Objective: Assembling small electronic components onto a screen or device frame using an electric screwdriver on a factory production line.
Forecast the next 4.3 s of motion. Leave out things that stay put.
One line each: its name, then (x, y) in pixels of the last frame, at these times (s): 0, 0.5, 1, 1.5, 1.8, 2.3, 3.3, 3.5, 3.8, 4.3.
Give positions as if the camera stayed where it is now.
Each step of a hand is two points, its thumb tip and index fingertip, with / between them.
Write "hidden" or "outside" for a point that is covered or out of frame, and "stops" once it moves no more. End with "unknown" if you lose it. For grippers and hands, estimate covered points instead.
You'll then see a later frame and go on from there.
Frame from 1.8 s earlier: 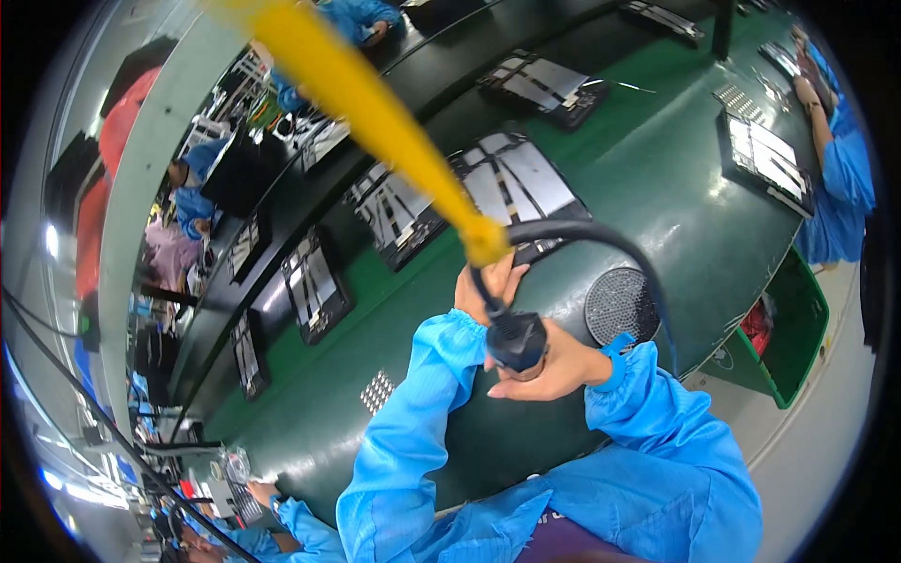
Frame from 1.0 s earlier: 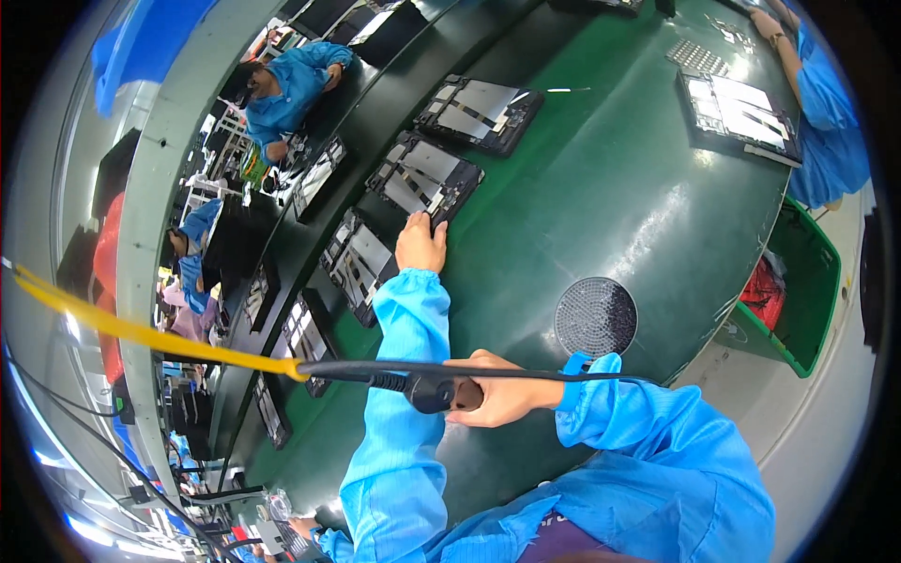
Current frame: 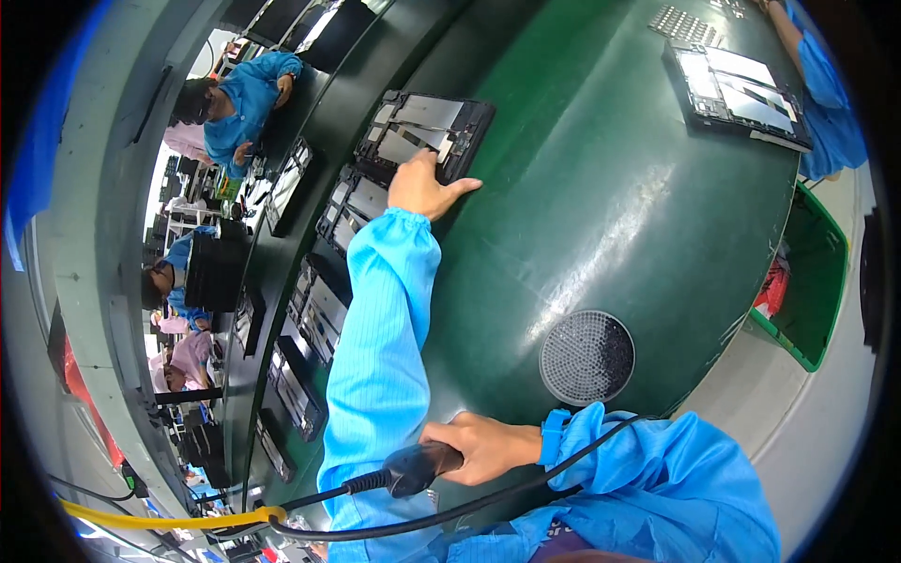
black electric screwdriver: (420, 467) (420, 455) (435, 438) (498, 404) (496, 375) (535, 358) (519, 344) (517, 341) (516, 341) (533, 359)
black tablet frame with silver panels: (425, 137) (383, 131) (335, 316) (454, 445) (472, 436) (475, 427) (487, 419) stops
left hand: (471, 185)/(432, 169) (382, 166)/(370, 155) (322, 393)/(300, 375) (492, 497)/(471, 481) (526, 491)/(476, 479) (469, 456)/(424, 443) (470, 454)/(464, 446) (470, 454)/(466, 448) (465, 454)/(460, 450) (428, 450)/(426, 444)
right hand: (438, 472)/(424, 448) (437, 469)/(426, 446) (438, 480)/(430, 450) (465, 431)/(458, 389) (457, 391)/(456, 364) (486, 370)/(488, 332) (477, 370)/(482, 347) (475, 369)/(478, 347) (475, 371)/(477, 350) (487, 369)/(489, 332)

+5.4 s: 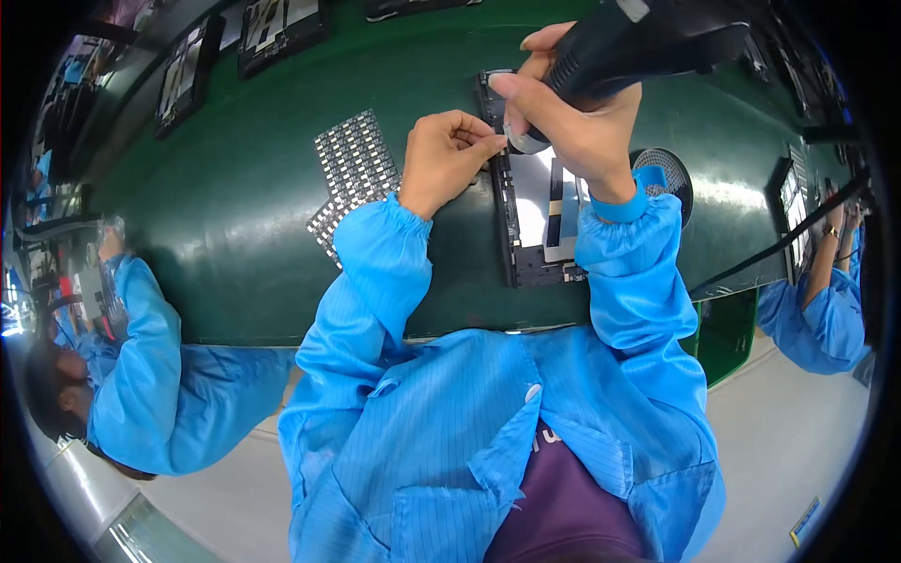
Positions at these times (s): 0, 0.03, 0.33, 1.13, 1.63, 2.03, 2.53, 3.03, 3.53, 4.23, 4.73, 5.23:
black electric screwdriver: (608, 59) (601, 58) (596, 59) (582, 62) (720, 100) (760, 146) (754, 143) (748, 140) (745, 138) (591, 21) (589, 20) (585, 50)
narrow strip of small metal parts: (412, 177) (412, 177) (412, 177) (412, 177) (429, 167) (424, 187) (415, 187) (405, 187) (395, 187) stops
left hand: (498, 141)/(492, 140) (497, 141)/(491, 141) (495, 141)/(489, 142) (423, 117)/(419, 111) (438, 160)/(418, 134) (433, 173)/(424, 166) (463, 190)/(458, 184) (453, 182)/(447, 177) (467, 202)/(468, 194) (488, 188)/(488, 177) (486, 183)/(485, 174) (471, 185)/(484, 173)

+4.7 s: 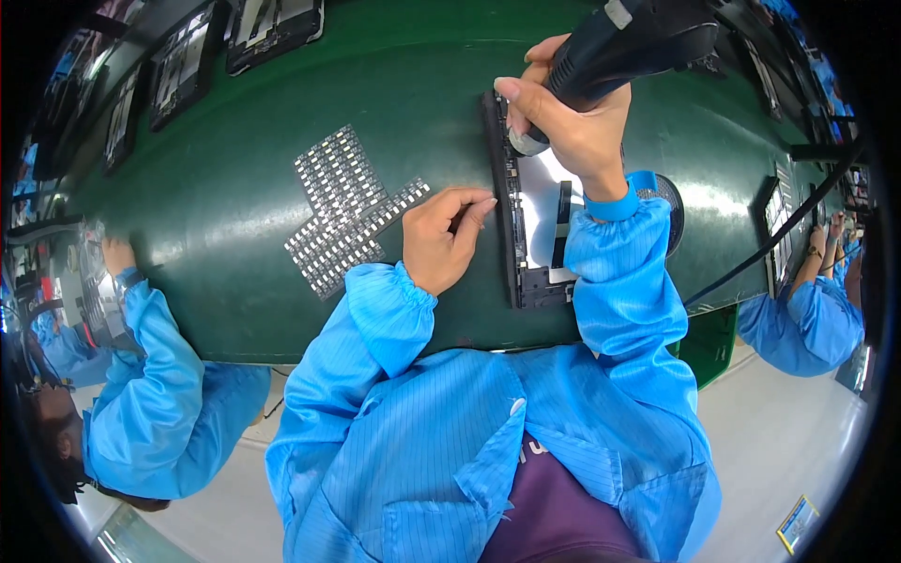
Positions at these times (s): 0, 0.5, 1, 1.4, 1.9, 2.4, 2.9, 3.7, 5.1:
black electric screwdriver: (608, 56) (604, 88) (602, 92) (735, 153) (728, 176) (724, 195) (728, 180) (635, 148) (774, 193)
black tablet frame with silver panels: (553, 200) (553, 200) (553, 200) (558, 195) (558, 194) (552, 200) (527, 125) outside (357, 7)
black tablet frame with silver panels: hidden (674, 14) (674, 14) (674, 14) (674, 14) (674, 14) (674, 14) (674, 14) (575, 158)
left hand: (485, 205)/(485, 196) (469, 206)/(484, 196) (470, 211)/(486, 199) (524, 283)/(529, 254) (555, 330)/(573, 312) (560, 340)/(580, 322) (525, 234)/(545, 201) (523, 39)/(527, 25) (487, 253)/(530, 215)
right hand: (502, 87)/(521, 60) (550, 110)/(522, 62) (633, 124)/(527, 67) (791, 221)/(688, 80) (779, 224)/(701, 122) (781, 250)/(719, 144) (775, 239)/(708, 133) (644, 183)/(608, 154) (722, 167)/(733, 165)

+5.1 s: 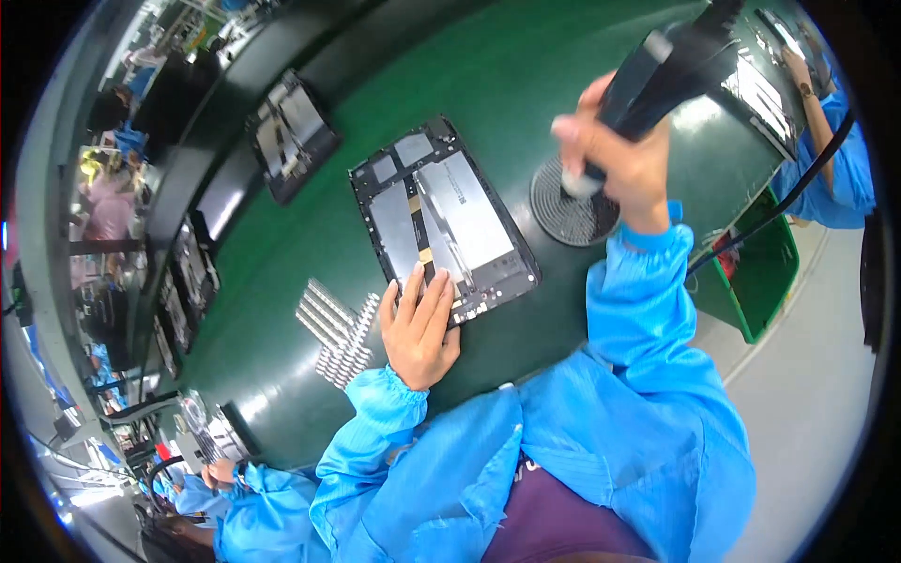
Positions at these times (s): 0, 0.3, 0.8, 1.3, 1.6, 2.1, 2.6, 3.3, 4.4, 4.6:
black electric screwdriver: (648, 87) (630, 90) (604, 84) (597, 84) (629, 101) (492, 176) (383, 184) (378, 186) stops
black tablet frame with silver panels: (443, 222) (464, 251) (472, 240) (469, 250) stops
narrow strip of small metal parts: (363, 321) (363, 321) (363, 321) (363, 321) hidden hidden hidden hidden (397, 308) (391, 314)
left hand: (440, 325)/(449, 283) (476, 357)/(478, 330) (507, 345)/(515, 329) (438, 318)/(434, 312) (412, 295)/(403, 286) (412, 245)/(408, 243) (421, 244)/(411, 237) (419, 247)/(412, 244) (388, 308)/(381, 291) (357, 313)/(348, 298)
right hand: (555, 127)/(577, 106) (560, 110)/(578, 88) (542, 109)/(558, 91) (532, 112)/(548, 91) (560, 110)/(575, 80) (428, 220)/(430, 170) (353, 241)/(344, 206) (351, 250)/(344, 224) (345, 257)/(338, 231) (345, 257)/(342, 231)

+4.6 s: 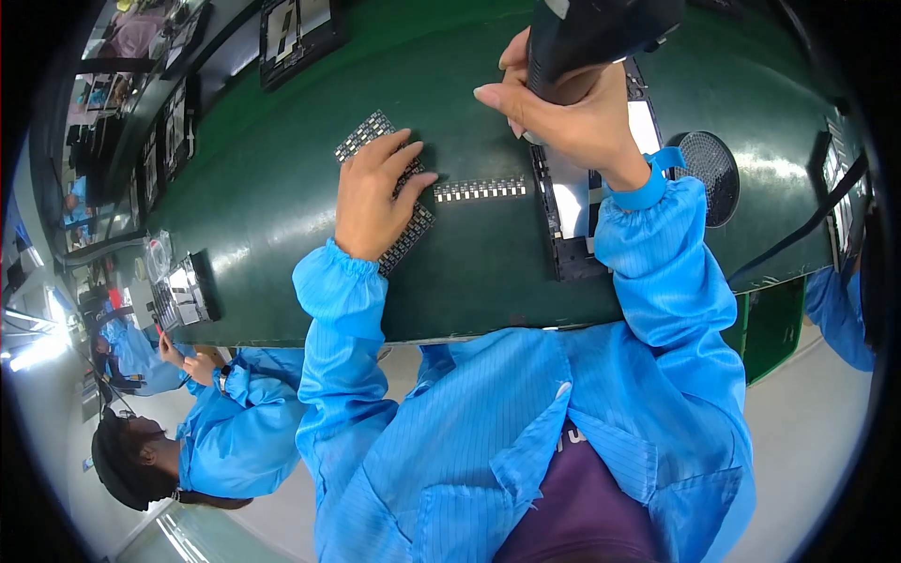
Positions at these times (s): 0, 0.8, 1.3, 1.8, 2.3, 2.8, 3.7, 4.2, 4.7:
black electric screwdriver: (580, 39) (815, 128) (799, 131) (786, 125) (783, 122) (736, 66) (577, 1) (578, 24) (542, 39)
wide sheet of small metal parts: (372, 152) (374, 178) (361, 188) stops
left hand: (422, 177)/(417, 155) (407, 196)/(398, 176) (434, 211)/(421, 201) (430, 200)/(413, 193) (443, 201)/(429, 200) (495, 191)/(490, 178) (443, 142)/(448, 131) (433, 152)/(447, 136) (434, 142)/(443, 122)
right hand: (487, 95)/(501, 63) (770, 104)/(796, 62) (745, 103)/(762, 94) (728, 99)/(745, 92) (723, 98)/(740, 90) (634, 55)/(655, 11) (484, 59)/(497, 20) (474, 90)/(484, 55) (466, 75)/(483, 40)

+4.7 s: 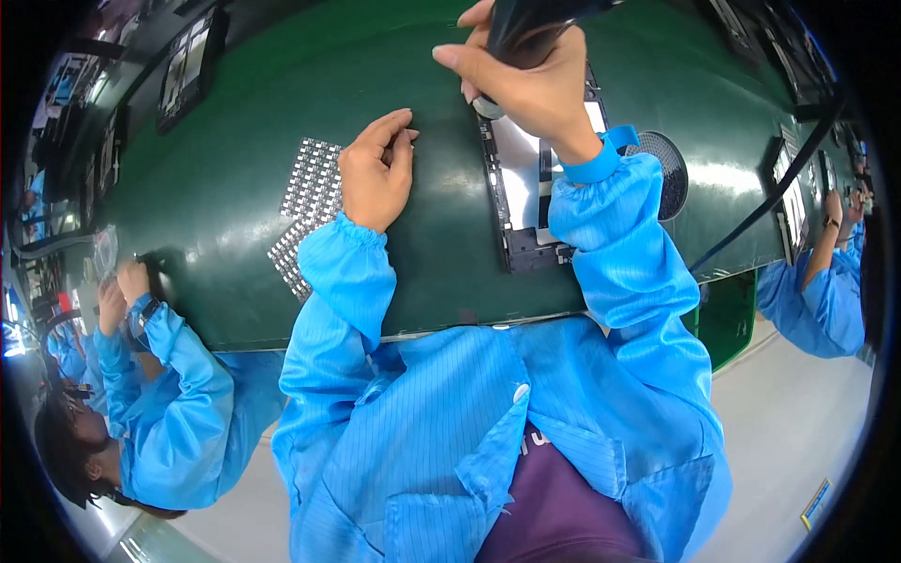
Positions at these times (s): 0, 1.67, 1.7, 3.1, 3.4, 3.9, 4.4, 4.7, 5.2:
black electric screwdriver: (524, 31) (635, 127) (633, 123) (745, 118) (741, 115) (743, 114) (754, 127) (736, 110) (573, 11)
black tablet frame with silver panels: hidden outside outside (554, 155) (565, 153) (557, 162) stops
left hand: (399, 132)/(409, 114) outside outside (556, 268)/(570, 243) (537, 225)/(560, 217) (479, 184)/(480, 172) (492, 139)/(487, 136) (499, 126)/(493, 122) (507, 160)/(503, 138)
right hand: (450, 56)/(469, 28) (569, 154)/(588, 101) (567, 152)/(587, 99) (697, 93)/(711, 92) (692, 92)/(706, 91) (692, 93)/(708, 88) (711, 99)/(730, 89) (661, 85)/(687, 62) (483, 41)/(501, 11)

